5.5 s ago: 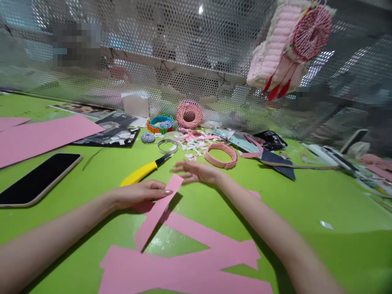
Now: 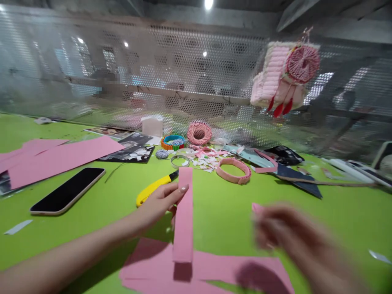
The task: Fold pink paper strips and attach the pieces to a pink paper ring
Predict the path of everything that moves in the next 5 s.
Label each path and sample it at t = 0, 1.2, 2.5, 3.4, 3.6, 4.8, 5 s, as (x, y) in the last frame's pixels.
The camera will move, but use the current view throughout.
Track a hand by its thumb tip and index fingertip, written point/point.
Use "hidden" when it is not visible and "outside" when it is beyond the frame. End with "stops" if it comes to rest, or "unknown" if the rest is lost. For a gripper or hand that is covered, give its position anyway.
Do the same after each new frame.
folded pink paper strip: (184, 216) (227, 196) (221, 196) (227, 211) (228, 209) (230, 187) (231, 191)
left hand: (193, 190)/(189, 200) (225, 182)/(220, 188) (216, 184)/(207, 190) unknown
right hand: (236, 235)/(226, 213) (230, 212)/(224, 225) (231, 203)/(231, 226) (250, 214)/(249, 243) (249, 214)/(247, 243) (255, 197)/(250, 225) (254, 198)/(254, 232)

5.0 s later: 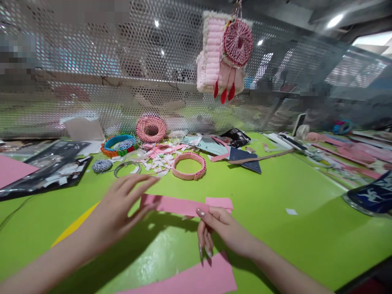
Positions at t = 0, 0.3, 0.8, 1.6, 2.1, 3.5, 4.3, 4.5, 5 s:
folded pink paper strip: (175, 206) (184, 223) (185, 230) (186, 231) (189, 230) (186, 234) (207, 220) (211, 218) (212, 219)
left hand: (157, 206)/(162, 182) (176, 235)/(185, 210) (189, 249)/(194, 224) (189, 244)/(197, 229) (190, 242)/(200, 233) (182, 245)/(189, 224) (209, 214)/(207, 225) (215, 213)/(209, 226) (217, 211)/(211, 228)
right hand: (196, 210)/(199, 246) (191, 231)/(190, 241) (193, 231)/(189, 207) (191, 228)/(189, 213) (192, 227)/(188, 211) (190, 230)/(187, 211) (212, 212)/(220, 228) (216, 208)/(223, 226) (216, 207)/(224, 223)

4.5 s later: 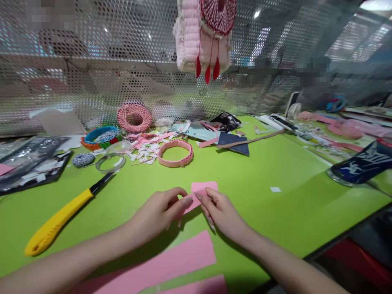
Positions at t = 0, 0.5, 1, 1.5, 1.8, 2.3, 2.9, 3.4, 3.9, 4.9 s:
folded pink paper strip: (192, 203) (193, 204) (190, 205) (193, 198) (193, 198) (194, 200) (198, 194) (203, 192) (209, 192) (240, 222)
left hand: (194, 198)/(190, 210) (197, 196)/(192, 212) (191, 197)/(186, 212) (187, 204)/(192, 191) (186, 203)/(192, 190) (186, 205)/(192, 192) (201, 201)/(200, 192) (206, 194)/(200, 207) (203, 195)/(197, 203) (210, 217)/(204, 219)
right hand: (196, 193)/(204, 209) (197, 192)/(206, 206) (195, 193)/(205, 207) (194, 191)/(202, 203) (194, 193)/(202, 204) (194, 193)/(202, 205) (200, 192)/(196, 200) (206, 189)/(205, 200) (227, 188)/(222, 193) (275, 231)/(275, 239)

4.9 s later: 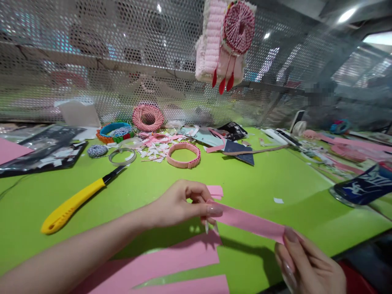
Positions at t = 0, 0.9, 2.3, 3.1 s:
folded pink paper strip: (248, 222) (243, 210) (240, 216) (148, 205)
left hand: (222, 213)/(215, 215) (211, 178)/(218, 188) (215, 192)/(206, 207) (120, 186)/(123, 197)
right hand: (280, 235)/(279, 244) (279, 221)/(278, 232) (270, 233)/(268, 246) (189, 199)/(195, 175)

